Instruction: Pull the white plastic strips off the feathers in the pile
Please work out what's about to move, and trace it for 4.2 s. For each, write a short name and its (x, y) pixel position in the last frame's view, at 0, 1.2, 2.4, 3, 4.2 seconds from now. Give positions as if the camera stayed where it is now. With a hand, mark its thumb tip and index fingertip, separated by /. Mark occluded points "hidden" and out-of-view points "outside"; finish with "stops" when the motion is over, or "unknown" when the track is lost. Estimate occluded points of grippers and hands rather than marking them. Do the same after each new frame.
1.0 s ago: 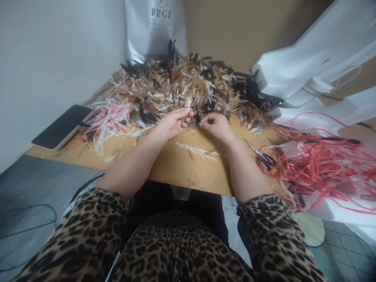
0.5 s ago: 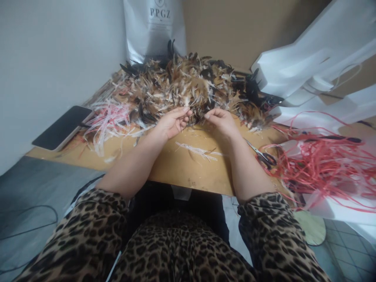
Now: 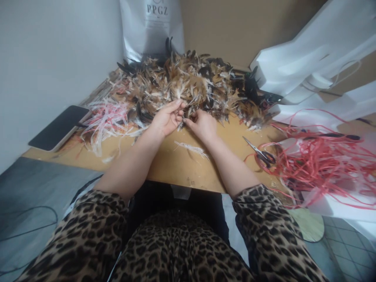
light brown feather bunch: (179, 93) (177, 90) (195, 106) stops
dark gray-brown feather: (189, 116) (199, 121) (203, 113) (198, 107) (198, 112)
left hand: (183, 101)/(181, 102) (179, 97)/(180, 98) (196, 117)/(195, 117) (193, 115)/(194, 114) (197, 118)/(197, 120)
right hand: (186, 120)/(191, 119) (205, 126)/(205, 127) (203, 106)/(208, 111) (200, 110)/(200, 113) (198, 109)/(202, 116)

